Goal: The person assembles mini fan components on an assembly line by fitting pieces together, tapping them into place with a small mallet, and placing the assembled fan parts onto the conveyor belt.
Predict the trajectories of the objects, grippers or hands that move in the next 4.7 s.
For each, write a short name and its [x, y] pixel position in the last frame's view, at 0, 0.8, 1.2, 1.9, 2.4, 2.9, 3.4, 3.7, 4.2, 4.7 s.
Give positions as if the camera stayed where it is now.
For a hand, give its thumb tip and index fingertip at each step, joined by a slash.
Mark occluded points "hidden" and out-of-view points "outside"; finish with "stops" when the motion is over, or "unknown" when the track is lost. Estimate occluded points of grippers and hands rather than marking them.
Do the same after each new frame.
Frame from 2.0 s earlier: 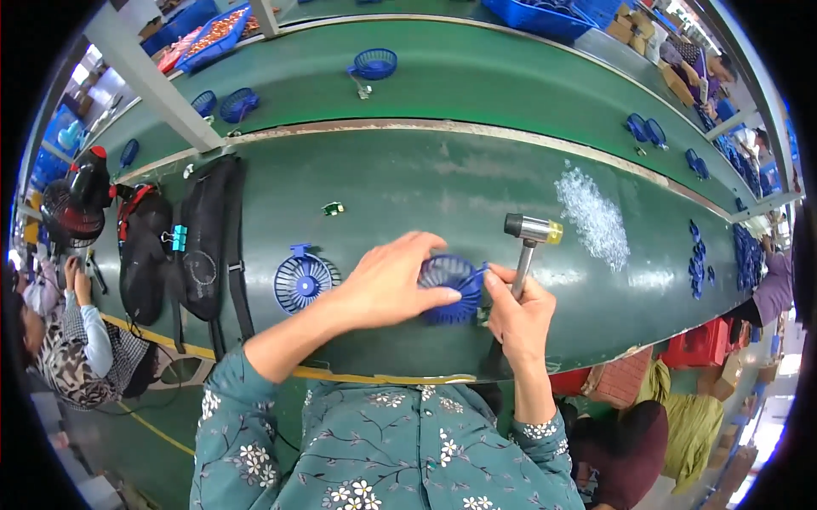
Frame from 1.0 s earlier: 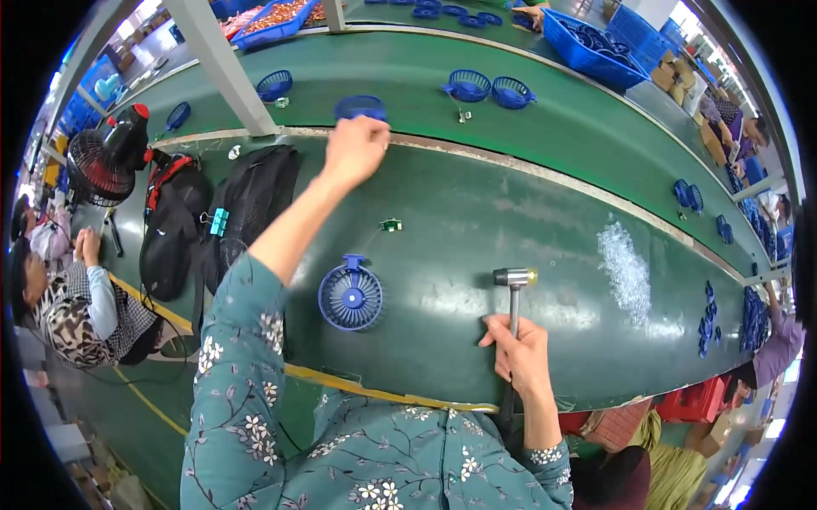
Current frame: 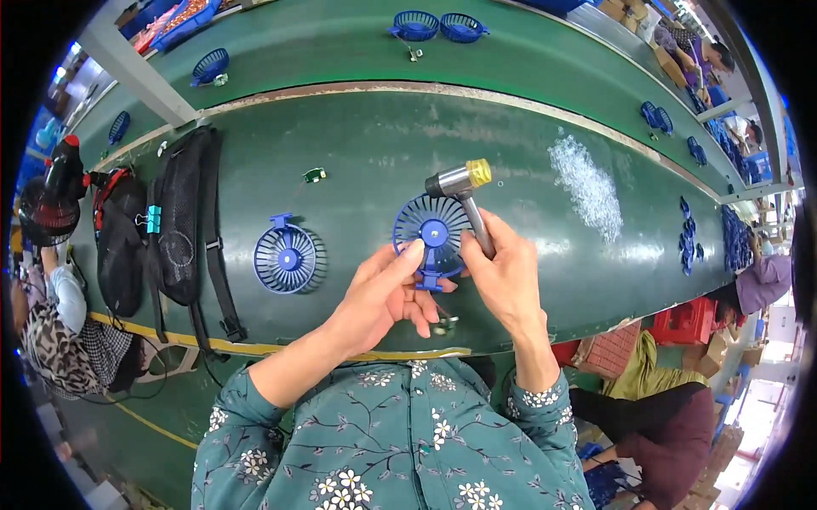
small mallet with black and yellow head: [472, 214] [457, 252] [456, 251] [423, 282] [447, 275] [514, 195] [496, 206] [519, 221] [536, 223] [574, 177]
blue fan grille with wired circuit board: [433, 233] [415, 206] [418, 222] [429, 223] [441, 232] [440, 226] [452, 237] [449, 238] [446, 241] [453, 250]
left hand: [416, 247]/[433, 253] [412, 238]/[429, 244] [420, 256]/[431, 246] [415, 247]/[425, 264] [410, 256]/[421, 265] [442, 285]/[456, 246] [449, 274]/[458, 243] [445, 276]/[454, 246] [438, 280]/[445, 253] [432, 288]/[440, 248]
right hand: [467, 237]/[466, 214] [436, 275]/[435, 260] [459, 284]/[454, 269] [448, 295]/[436, 271] [454, 285]/[447, 270] [478, 220]/[477, 221] [485, 231]/[487, 240] [515, 246]/[519, 225] [531, 243]/[530, 239] [557, 183]/[560, 190]

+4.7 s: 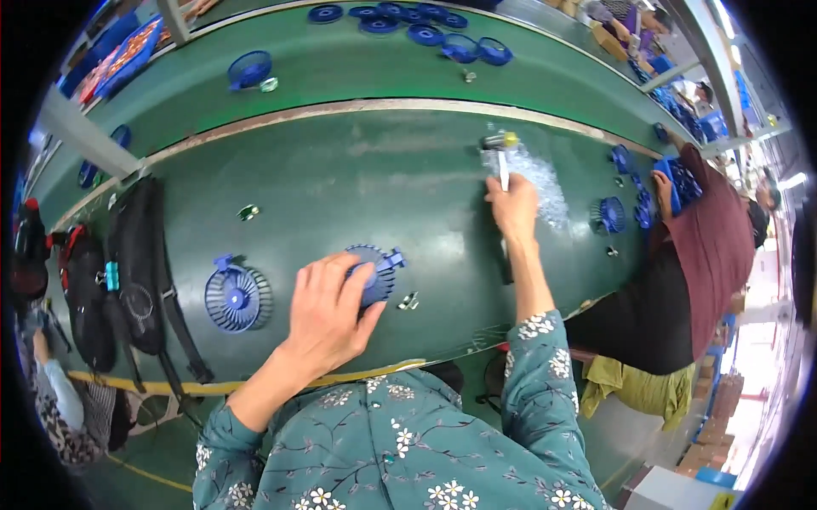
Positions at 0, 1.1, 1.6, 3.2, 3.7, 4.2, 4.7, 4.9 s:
small mallet with black and yellow head: [503, 170] [428, 244] [442, 249] [417, 275] [418, 287] [411, 289] [426, 269] [474, 248]
blue fan grille with wired circuit board: [366, 274] [375, 294] [376, 294] [364, 298] [364, 297] [380, 301] [382, 285] [355, 142]
left hand: [369, 308]/[366, 269] [381, 323]/[367, 258] [383, 324]/[367, 258] [375, 322]/[344, 266] [378, 326]/[353, 263] [377, 329]/[376, 312] [379, 307]/[377, 293] [355, 183]/[364, 159]
right hand: [486, 179]/[491, 186] [411, 259]/[398, 272] [412, 262]/[396, 271] [399, 298]/[410, 303] [398, 310]/[408, 308] [394, 320]/[400, 321] [407, 300]/[408, 295] [443, 275]/[444, 264]

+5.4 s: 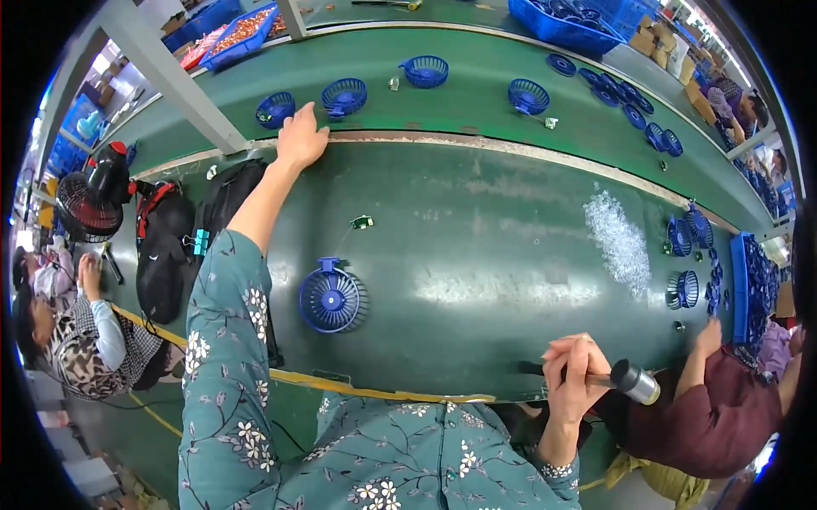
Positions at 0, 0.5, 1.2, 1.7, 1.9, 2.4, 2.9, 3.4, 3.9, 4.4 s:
small mallet with black and yellow head: [605, 380] [526, 269] [493, 277] [501, 264] [502, 265] [483, 310] [506, 297] [514, 296] [480, 326] [490, 323]
blue fan grille with wired circuit board: [343, 96] [412, 168] [484, 328] [498, 338] [514, 340] [503, 320] [537, 352] [559, 354] [526, 322] [547, 326]
left hand: [324, 127]/[314, 103] [396, 187]/[402, 171] [426, 334]/[424, 328] [454, 307]/[472, 312] [459, 309]/[474, 313] [449, 303]/[465, 307] [468, 329]/[479, 327] [471, 328]/[481, 324] [460, 316]/[469, 305] [463, 312]/[468, 299]
right hand: [579, 341]/[554, 344] [510, 290]/[505, 286] [483, 304]/[489, 305] [491, 290]/[494, 281] [490, 290]/[497, 279] [470, 339]/[471, 331] [487, 322]/[495, 296] [487, 319]/[498, 294] [469, 350]/[470, 336] [488, 353]/[492, 333]

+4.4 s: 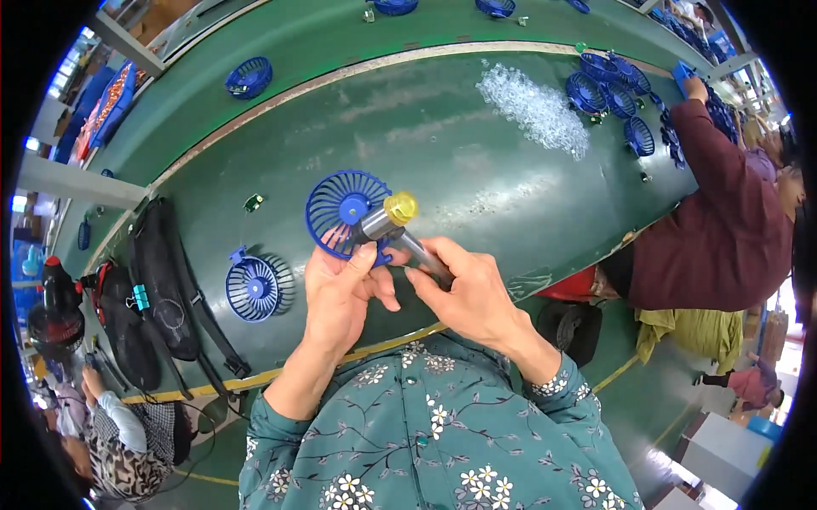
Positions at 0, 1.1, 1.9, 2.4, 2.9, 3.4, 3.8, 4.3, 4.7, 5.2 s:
small mallet with black and yellow head: [408, 242] [368, 289] [433, 190] [478, 203] [541, 132] [492, 101] [469, 175] [434, 220] [445, 216] [462, 199]
blue fan grille with wired circuit board: [350, 213] [392, 223] [381, 238] [377, 243] [367, 256] [369, 253] [370, 269] [381, 293] [373, 290] [373, 273]
left hand: [369, 243]/[375, 228] [370, 239]/[388, 269] [398, 274]/[401, 249] [397, 281]/[399, 255] [379, 284]/[380, 266] [393, 284]/[363, 239] [387, 292]/[358, 231] [397, 321]/[371, 252] [393, 314]/[364, 247] [399, 304]/[354, 230]
right hand: [420, 276]/[416, 253] [401, 287]/[394, 269] [438, 213]/[449, 206] [483, 220]/[481, 221] [530, 144]/[529, 147] [495, 118]/[505, 119] [446, 206]/[439, 207] [417, 244]/[402, 260] [417, 241]/[400, 251] [418, 249]/[413, 240]

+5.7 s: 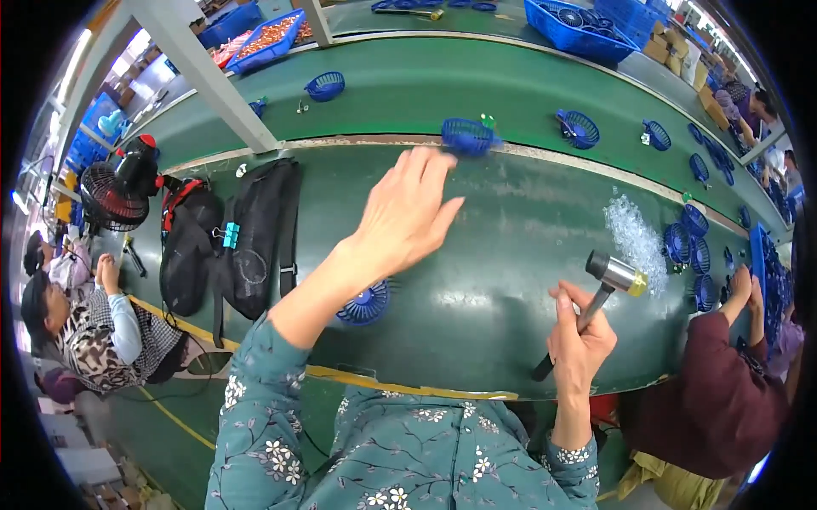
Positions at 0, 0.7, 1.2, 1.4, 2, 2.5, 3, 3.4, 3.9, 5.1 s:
small mallet with black and yellow head: [596, 302] [486, 323] [547, 287] [549, 272] [530, 253] [508, 307] [520, 305] [525, 301] [464, 330] [528, 304]
blue fan grille with wired circuit board: [468, 136] [516, 139] stops
blue fan grille with wired circuit board: [364, 302] [452, 310] [500, 312] [501, 301] [490, 293] [459, 263] [466, 272] [469, 275] [474, 284] [484, 300]
left hand: [452, 208]/[447, 174] [446, 317]/[457, 290] [441, 304]/[441, 288] [465, 320]/[473, 322] [476, 311]/[491, 323] [455, 284]/[476, 301] [464, 299]/[474, 302] [467, 306]/[471, 305] [468, 303]/[477, 326] [481, 332]/[493, 313]
right hand: [562, 298]/[562, 286] [464, 347]/[477, 315] [526, 306]/[518, 305] [529, 291]/[518, 292] [516, 274]/[508, 284] [486, 340]/[491, 329] [505, 342]/[515, 328] [513, 329]/[516, 328] [484, 346]/[482, 323] [541, 324]/[546, 307]

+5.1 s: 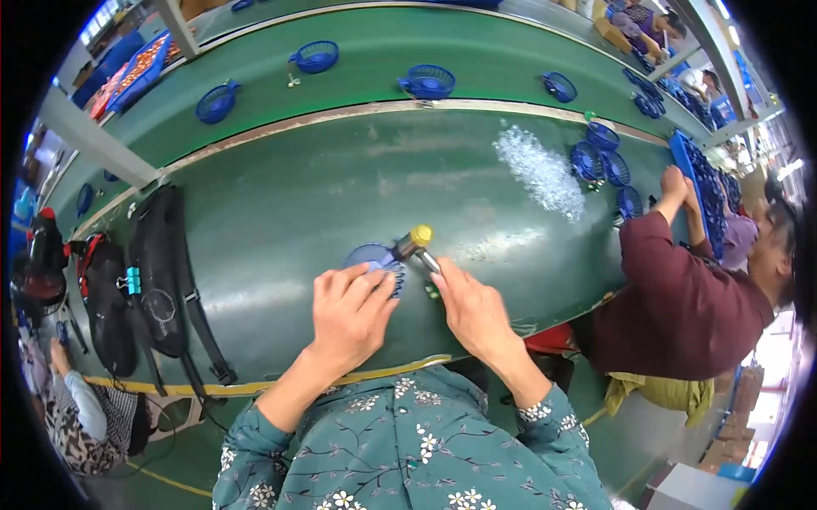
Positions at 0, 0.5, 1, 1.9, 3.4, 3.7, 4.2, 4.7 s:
small mallet with black and yellow head: [428, 260] [542, 186] [526, 175] [453, 224] [450, 257] [436, 265] [460, 237] [529, 285]
blue fan grille with wired circuit board: [375, 270] [367, 279] [371, 280] [362, 295] [383, 308] [379, 306] [338, 250] [262, 78]
left hand: [388, 303]/[392, 280] [373, 304]/[375, 289] [391, 301]/[373, 260] [375, 317]/[359, 259] [397, 330]/[376, 266] [393, 326]/[371, 263] [339, 260]/[330, 237] [326, 98]/[333, 71]
right hand: [448, 277]/[449, 259] [533, 194]/[536, 197] [520, 190]/[526, 196] [454, 244]/[462, 240] [425, 278]/[405, 279] [408, 290]/[406, 280] [431, 260]/[426, 252] [478, 277]/[458, 273]

